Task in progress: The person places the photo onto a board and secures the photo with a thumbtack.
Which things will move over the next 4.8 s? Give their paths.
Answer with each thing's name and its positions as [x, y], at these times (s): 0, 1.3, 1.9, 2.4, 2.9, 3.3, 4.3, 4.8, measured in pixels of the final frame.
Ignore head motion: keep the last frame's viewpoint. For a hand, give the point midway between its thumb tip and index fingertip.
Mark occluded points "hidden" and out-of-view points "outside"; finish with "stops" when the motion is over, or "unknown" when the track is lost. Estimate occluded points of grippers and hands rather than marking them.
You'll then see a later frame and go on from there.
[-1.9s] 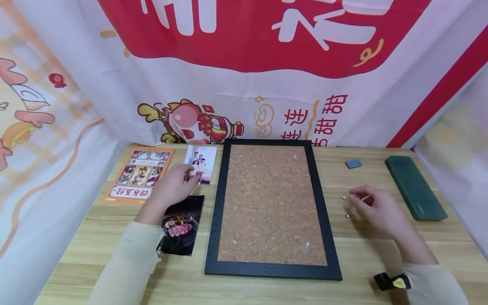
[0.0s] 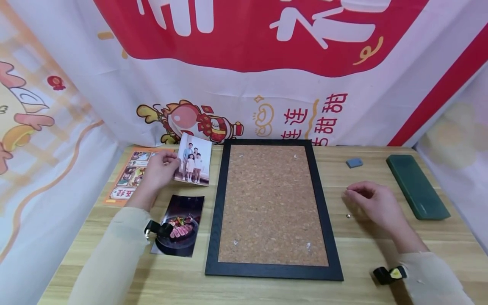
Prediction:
family portrait photo: [194, 159] [217, 159] [237, 163] [252, 165] [261, 167] [266, 167] stops
small metal thumbtack: [346, 191] [327, 176] [311, 170] [303, 166] [293, 162] [287, 159] [272, 148] [267, 148]
left hand: [176, 158] [198, 156] [219, 159] [235, 160] [246, 160] [251, 162] [255, 163] [255, 163]
right hand: [342, 191] [324, 177] [310, 172] [300, 169] [291, 165] [285, 161] [269, 149] [265, 149]

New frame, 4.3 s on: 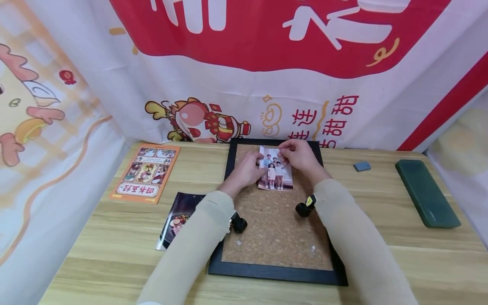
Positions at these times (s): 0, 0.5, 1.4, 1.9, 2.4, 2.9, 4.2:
left hand: [261, 163] [262, 163] [261, 163] [261, 163] [262, 163] [262, 162] [242, 167]
right hand: [276, 150] [272, 149] [270, 150] [273, 151] [278, 152] [278, 156] [316, 183]

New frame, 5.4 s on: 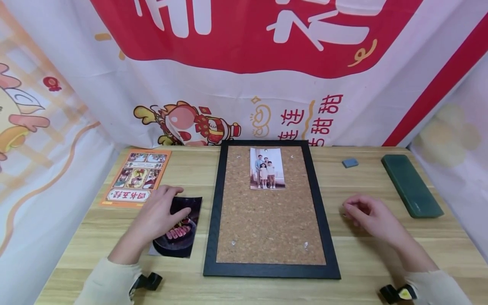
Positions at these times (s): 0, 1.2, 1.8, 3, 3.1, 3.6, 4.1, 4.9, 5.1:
dark steak photo: [177, 227] [174, 226] [170, 226] [200, 225] [205, 226] [233, 226] [250, 224] [263, 223] [266, 225]
small metal thumbtack: [343, 214] [343, 213] [341, 212] [333, 212] [331, 211] [321, 209] [315, 208] [296, 204] [293, 205]
left hand: [183, 199] [174, 199] [165, 196] [192, 198] [196, 198] [219, 202] [236, 203] [249, 205] [251, 206]
right hand: [339, 205] [340, 213] [337, 212] [329, 212] [328, 211] [321, 208] [311, 208] [291, 208] [289, 208]

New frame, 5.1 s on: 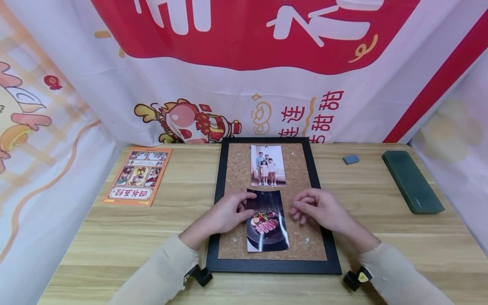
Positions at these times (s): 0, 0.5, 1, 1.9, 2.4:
small metal thumbtack: [294, 202] [288, 198] [279, 191] [267, 191] [265, 191]
right hand: [290, 204] [284, 202] [277, 194] [263, 191] [261, 192]

